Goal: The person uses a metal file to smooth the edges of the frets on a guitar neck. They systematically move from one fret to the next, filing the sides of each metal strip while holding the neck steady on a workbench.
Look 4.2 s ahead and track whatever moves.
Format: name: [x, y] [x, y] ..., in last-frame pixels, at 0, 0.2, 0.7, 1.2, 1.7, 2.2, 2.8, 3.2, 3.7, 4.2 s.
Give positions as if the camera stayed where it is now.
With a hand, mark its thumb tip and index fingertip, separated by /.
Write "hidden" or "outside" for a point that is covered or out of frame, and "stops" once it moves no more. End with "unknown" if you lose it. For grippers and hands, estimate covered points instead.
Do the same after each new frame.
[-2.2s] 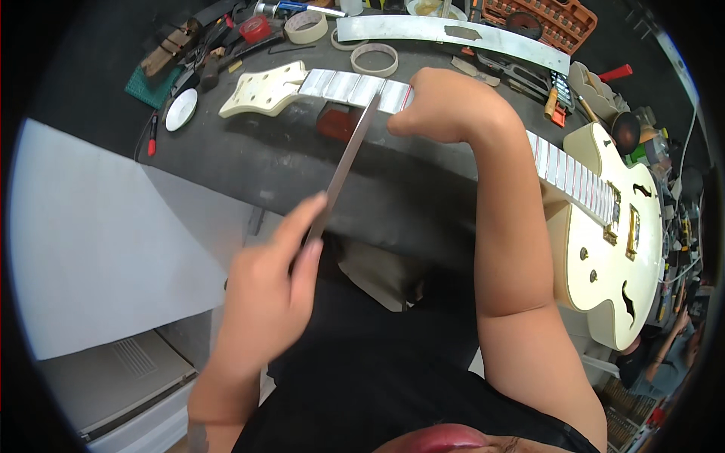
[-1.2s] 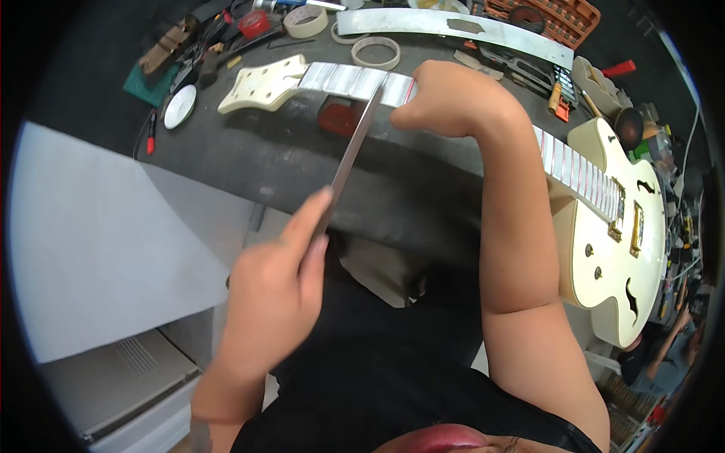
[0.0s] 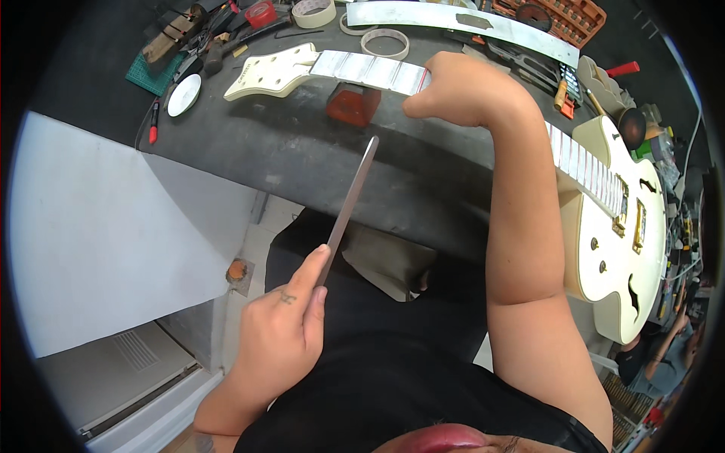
long metal file with black handle: [342, 221] [341, 189] [402, 57] [256, 210] [206, 148] [210, 121] [201, 146] stops
small file with wooden handle: hidden hidden hidden hidden hidden hidden hidden hidden [550, 358] [471, 321]
left hand: [319, 289]/[322, 240] [320, 264]/[324, 210] [389, 92]/[391, 57] [254, 274]/[248, 231] [200, 191]/[199, 156] [198, 162]/[193, 132] [270, 219]/[271, 190] [297, 251]/[291, 223] [498, 413]/[536, 374] [427, 372]/[446, 334]
right hand: [418, 112]/[439, 100] [419, 113]/[441, 99] [418, 112]/[441, 100] [420, 113]/[441, 102] [408, 119]/[435, 108] [576, 45]/[595, 61] [587, 107]/[592, 105] [658, 149]/[660, 163] [552, 397]/[493, 394] [450, 339]/[448, 324]

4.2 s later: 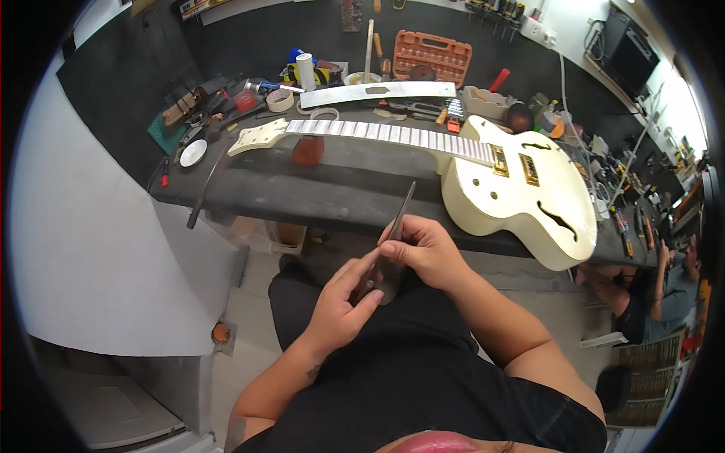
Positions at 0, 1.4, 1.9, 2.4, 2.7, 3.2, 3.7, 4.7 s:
small file with wooden handle: [391, 236] [323, 147] [340, 149] [336, 140] [329, 159] [327, 164] [330, 144] [336, 125]
left hand: [378, 292]/[379, 252] [311, 175]/[313, 152] [322, 177]/[324, 156] [322, 163]/[324, 148] [315, 179]/[320, 160] [316, 179]/[316, 162] [319, 167]/[317, 155] [323, 141]/[325, 128]
right hand: [379, 247]/[378, 245] [368, 129]/[350, 125] [338, 152]/[351, 154] [342, 142]/[368, 137] stops

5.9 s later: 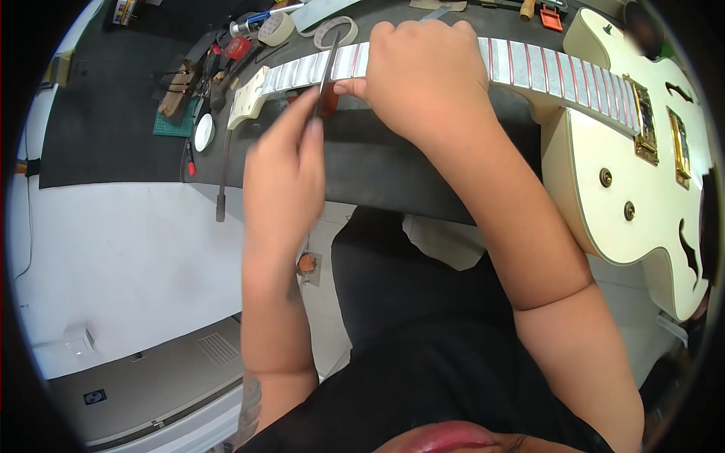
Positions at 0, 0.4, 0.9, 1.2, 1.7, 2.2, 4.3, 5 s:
long metal file with black handle: [224, 169] [224, 169] [224, 169] [226, 152] [217, 201] [314, 178] [317, 153] [327, 72]
small file with wooden handle: [323, 91] [279, 171] [268, 143] stops
left hand: [312, 137]/[311, 110] [280, 213]/[277, 177] [275, 162]/[261, 147] [228, 192]/[216, 176] [248, 249]/[231, 222] [315, 255]/[308, 206] [311, 212]/[304, 165] [315, 112]/[314, 72]
right hand: [347, 86]/[401, 57] [345, 86]/[400, 60] [358, 85]/[405, 56] [359, 88]/[406, 59] [354, 84]/[405, 57] [341, 89]/[396, 58] [347, 86]/[396, 60] [365, 71]/[394, 60]

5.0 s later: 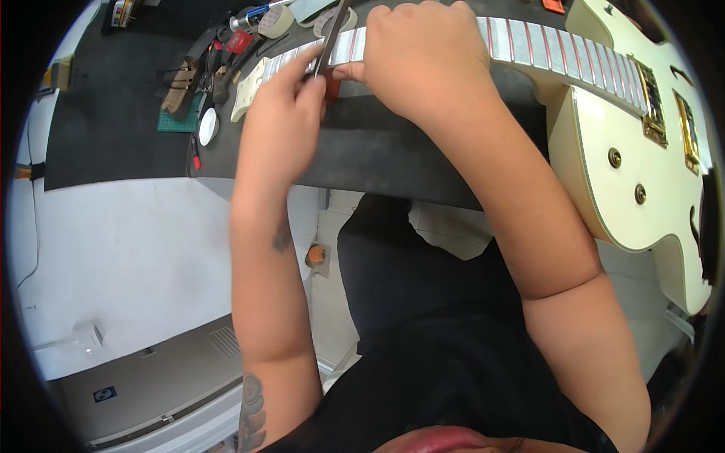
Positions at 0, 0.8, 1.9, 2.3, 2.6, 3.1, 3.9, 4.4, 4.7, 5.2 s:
long metal file with black handle: [325, 59] [320, 120] [320, 84] [319, 135] [324, 107] [323, 104] [320, 76] [320, 91] [320, 121] [325, 90]
left hand: [316, 100]/[315, 61] [314, 180]/[307, 135] [313, 128]/[313, 91] [311, 190]/[306, 148] [316, 163]/[311, 123] [318, 156]/[315, 116] [309, 137]/[307, 96] [309, 157]/[306, 113] [313, 188]/[308, 139] [313, 144]/[311, 99]
right hand: [364, 57]/[394, 45] [344, 74]/[395, 44] [343, 73]/[394, 41] [347, 76]/[398, 42] [350, 72]/[400, 43] [352, 71]/[401, 40] [343, 74]/[396, 44] [350, 75]/[398, 46] [351, 73]/[401, 44] [351, 69]/[402, 39]

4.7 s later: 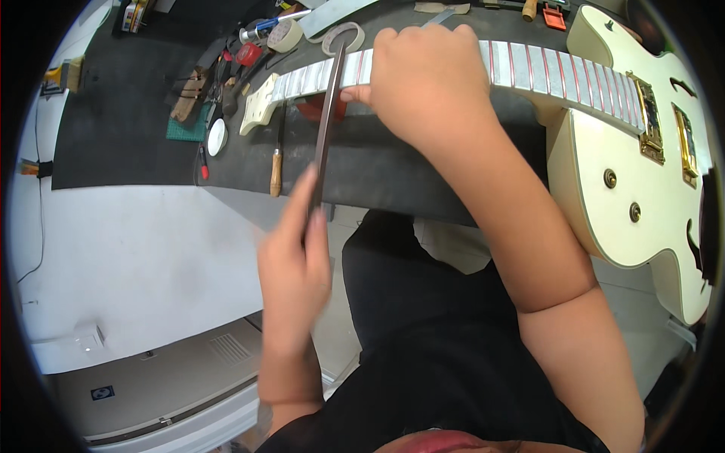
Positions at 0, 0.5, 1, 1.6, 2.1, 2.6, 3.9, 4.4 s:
long metal file with black handle: [323, 142] [327, 111] [329, 85] [326, 138] [331, 103] [330, 80] [321, 175] [328, 161]
left hand: [316, 208]/[311, 160] [316, 164]/[314, 120] [318, 133]/[316, 91] [323, 181]/[318, 137] [323, 149]/[321, 114] [322, 121]/[324, 92] [314, 230]/[316, 191] [327, 208]/[322, 167]

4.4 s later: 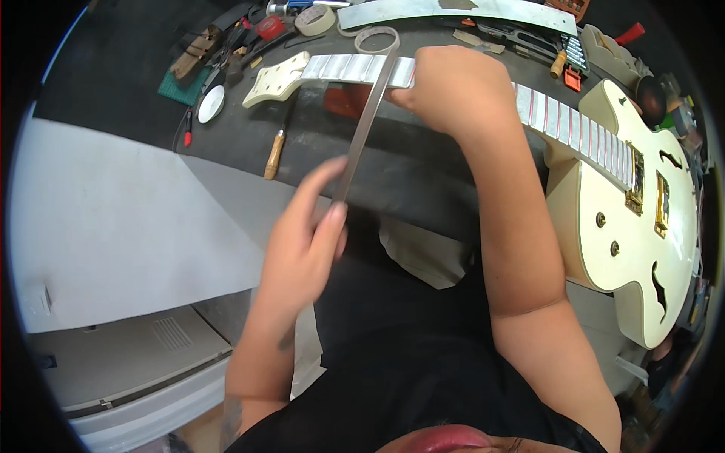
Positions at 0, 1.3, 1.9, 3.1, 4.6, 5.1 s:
long metal file with black handle: [356, 153] [369, 99] [376, 68] [375, 80] [340, 195] [381, 66]
left hand: [348, 199]/[344, 157] [353, 144]/[357, 103] [367, 103]/[370, 75] [365, 115]/[364, 85] [319, 269]/[319, 222] [369, 100]/[371, 76]

